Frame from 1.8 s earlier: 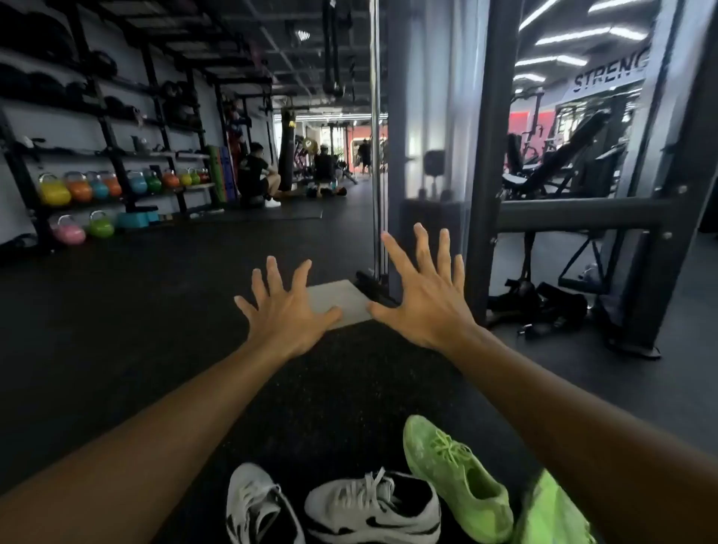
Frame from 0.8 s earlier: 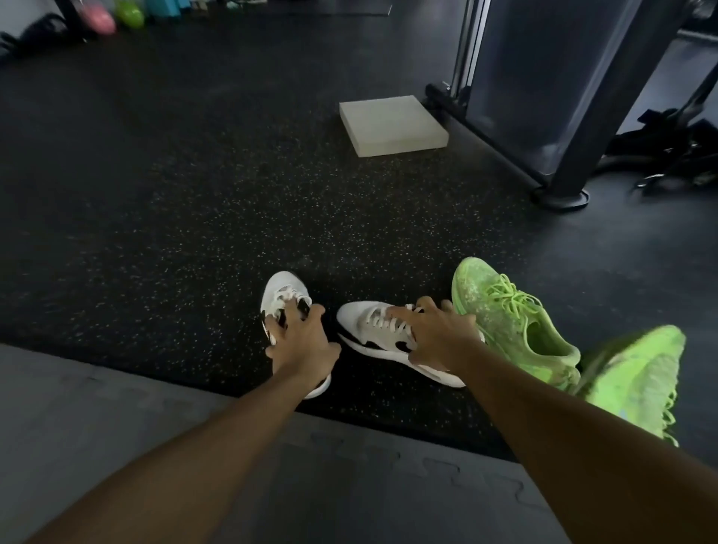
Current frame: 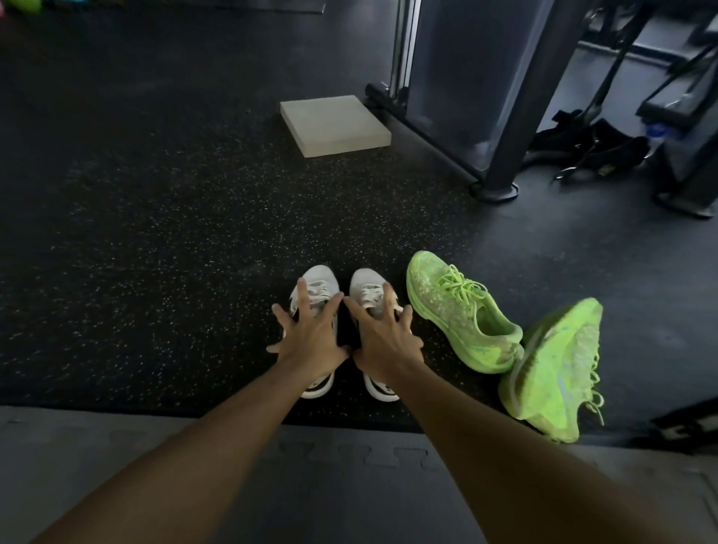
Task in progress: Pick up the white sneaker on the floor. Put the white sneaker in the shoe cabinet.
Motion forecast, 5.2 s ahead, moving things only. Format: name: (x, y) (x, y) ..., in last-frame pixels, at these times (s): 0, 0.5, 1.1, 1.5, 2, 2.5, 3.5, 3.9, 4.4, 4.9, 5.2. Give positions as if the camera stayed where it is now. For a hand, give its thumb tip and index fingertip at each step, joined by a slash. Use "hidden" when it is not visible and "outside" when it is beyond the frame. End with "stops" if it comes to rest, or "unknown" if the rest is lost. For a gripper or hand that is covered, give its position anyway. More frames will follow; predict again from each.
white sneaker with black trim: (317, 329) (313, 327) (316, 325) (296, 248) hidden hidden hidden hidden hidden hidden hidden
white sneaker with black trim: (376, 330) (374, 328) (376, 328) (388, 241) hidden hidden hidden hidden hidden hidden hidden
left hand: (351, 350)/(340, 291) (345, 346)/(331, 294) (343, 351)/(333, 304) (326, 301)/(315, 246) outside unknown
right hand: (352, 350)/(349, 294) (352, 347)/(368, 291) (360, 346)/(360, 297) (374, 286)/(374, 232) outside unknown

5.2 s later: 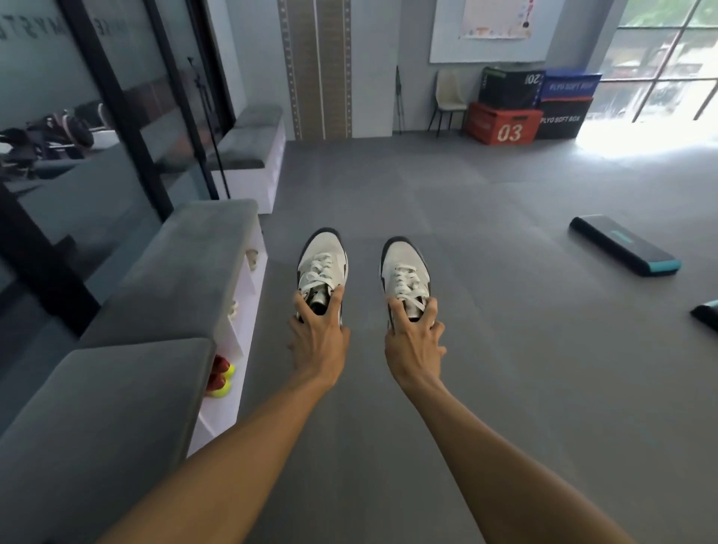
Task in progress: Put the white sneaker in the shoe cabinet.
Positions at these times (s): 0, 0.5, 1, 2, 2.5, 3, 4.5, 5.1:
white sneaker with black trim: (321, 282) (346, 178) (340, 142) (343, 118) (334, 107) (314, 102) (285, 138) (271, 184)
white sneaker with black trim: (406, 288) (394, 184) (374, 137) (361, 115) (353, 103) (331, 99) (289, 130) (274, 178)
left hand: (341, 329)/(335, 289) (358, 209)/(355, 184) (350, 164)/(346, 147) (349, 131)/(346, 122) (339, 115)/(337, 109) (319, 107)/(316, 103) (288, 136)/(281, 138) (273, 182)/(267, 183)
right hand: (399, 331)/(393, 302) (390, 211)/(387, 188) (372, 160)/(370, 144) (360, 128)/(360, 120) (352, 112)/(351, 106) (331, 105)/(329, 100) (288, 135)/(284, 136) (273, 181)/(268, 181)

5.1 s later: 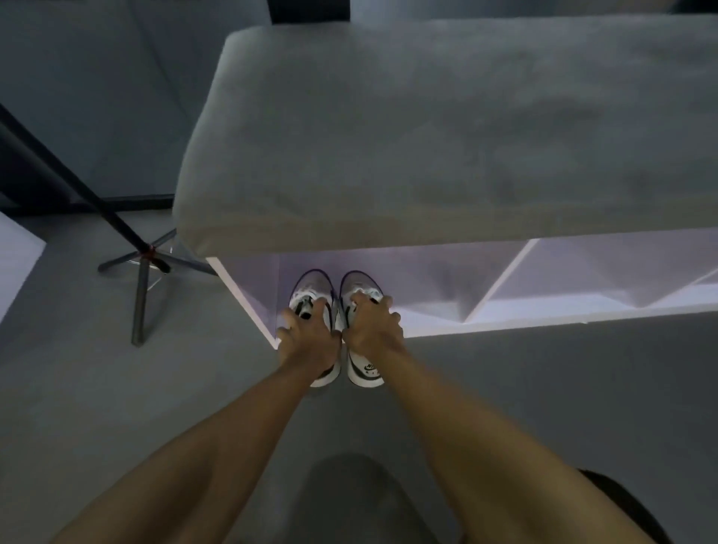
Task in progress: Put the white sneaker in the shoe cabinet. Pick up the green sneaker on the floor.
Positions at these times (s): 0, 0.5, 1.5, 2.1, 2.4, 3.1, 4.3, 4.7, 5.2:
white sneaker with black trim: (315, 322) (298, 287) (298, 282) (283, 292) (283, 292) hidden hidden hidden hidden
white sneaker with black trim: (363, 324) (335, 290) (333, 284) (317, 287) (317, 287) hidden hidden hidden hidden
left hand: (334, 327)/(319, 300) (310, 295)/(304, 271) (309, 283)/(306, 268) (282, 337)/(278, 324) outside unknown
right hand: (343, 328)/(353, 299) (319, 294)/(330, 268) (318, 287)/(323, 260) (300, 341)/(304, 325) outside unknown

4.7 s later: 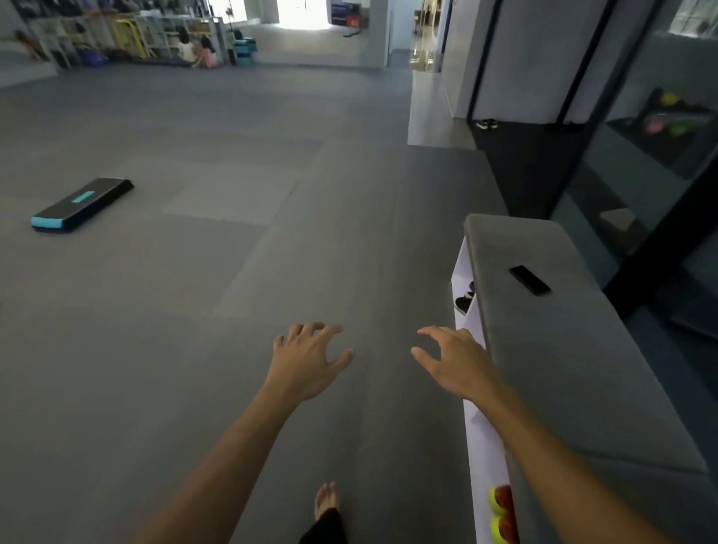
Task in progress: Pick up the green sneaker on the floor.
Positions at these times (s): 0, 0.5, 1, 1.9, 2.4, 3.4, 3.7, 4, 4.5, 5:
left hand: (351, 349)/(340, 327) (380, 198)/(375, 192) (379, 142)/(374, 141) (448, 104)/(447, 103) (515, 102)/(520, 103) (564, 137)/(573, 138) (551, 181)/(559, 181) (540, 220)/(548, 218) (532, 229)/(533, 230) (527, 227)/(525, 227)
right hand: (414, 345)/(418, 327) (408, 202)/(413, 198) (401, 144)/(404, 142) (461, 106)/(466, 105) (519, 103)/(529, 105) (566, 136)/(579, 138) (555, 178)/(565, 181) (541, 217)/(550, 218) (530, 229)/(537, 235) (532, 229)/(536, 229)

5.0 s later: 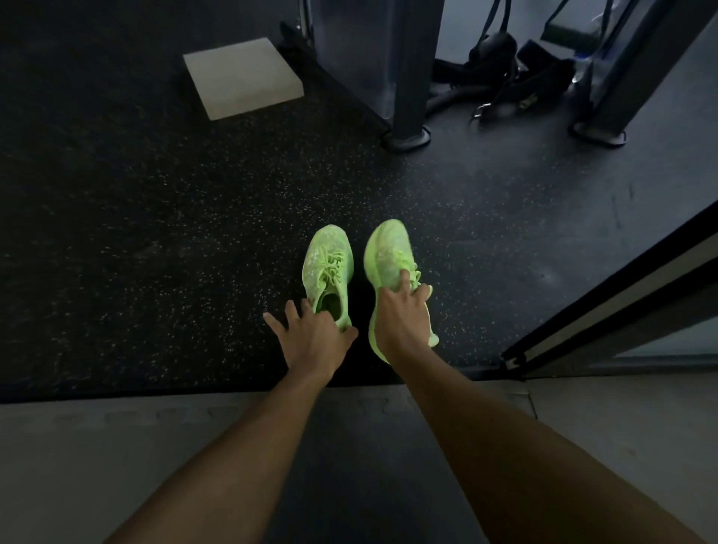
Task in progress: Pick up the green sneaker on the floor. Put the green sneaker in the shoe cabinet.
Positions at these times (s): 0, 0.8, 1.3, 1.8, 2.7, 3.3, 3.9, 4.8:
neon green sneaker: (329, 280) (325, 286) (327, 283) (321, 286) outside hidden hidden hidden
neon green sneaker: (397, 287) (382, 294) (382, 290) (383, 289) outside hidden hidden hidden
left hand: (354, 328)/(328, 333) (356, 331)/(318, 318) (353, 335)/(347, 293) (349, 330)/(342, 296) outside unknown
right hand: (389, 315)/(387, 295) (362, 310)/(358, 298) (365, 344)/(363, 291) (361, 334)/(371, 286) outside unknown

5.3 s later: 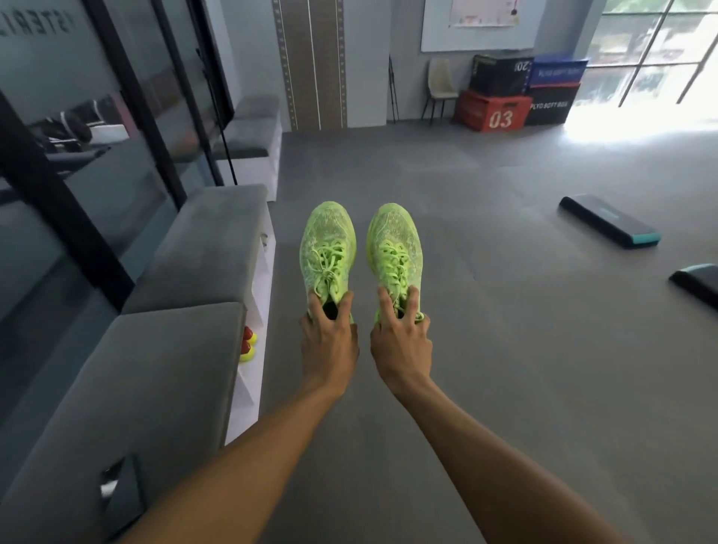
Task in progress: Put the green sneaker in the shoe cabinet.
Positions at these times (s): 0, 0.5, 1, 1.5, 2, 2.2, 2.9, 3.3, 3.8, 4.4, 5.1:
neon green sneaker: (329, 267) (320, 169) (329, 125) (306, 104) (316, 90) (315, 85) (318, 72) (314, 72) (296, 71) (290, 104) (288, 134)
neon green sneaker: (395, 267) (366, 167) (361, 125) (334, 102) (336, 88) (333, 83) (333, 71) (327, 69) (307, 66) (294, 98) (289, 125)
left hand: (350, 324)/(345, 288) (337, 209)/(333, 187) (339, 152)/(337, 136) (316, 126)/(313, 114) (324, 107)/(321, 97) (323, 100)/(321, 91) (324, 85)/(322, 77) (321, 83)/(318, 77) (303, 80)/(300, 75) (296, 104)/(291, 105) (292, 131)/(286, 135)
right hand: (381, 324)/(384, 282) (359, 207)/(360, 180) (354, 151)/(355, 132) (330, 125)/(330, 110) (332, 106)/(333, 92) (329, 100)/(330, 87) (328, 85)/(330, 75) (323, 81)/(325, 73) (306, 77)/(305, 69) (297, 99)/(291, 100) (291, 124)/(286, 128)

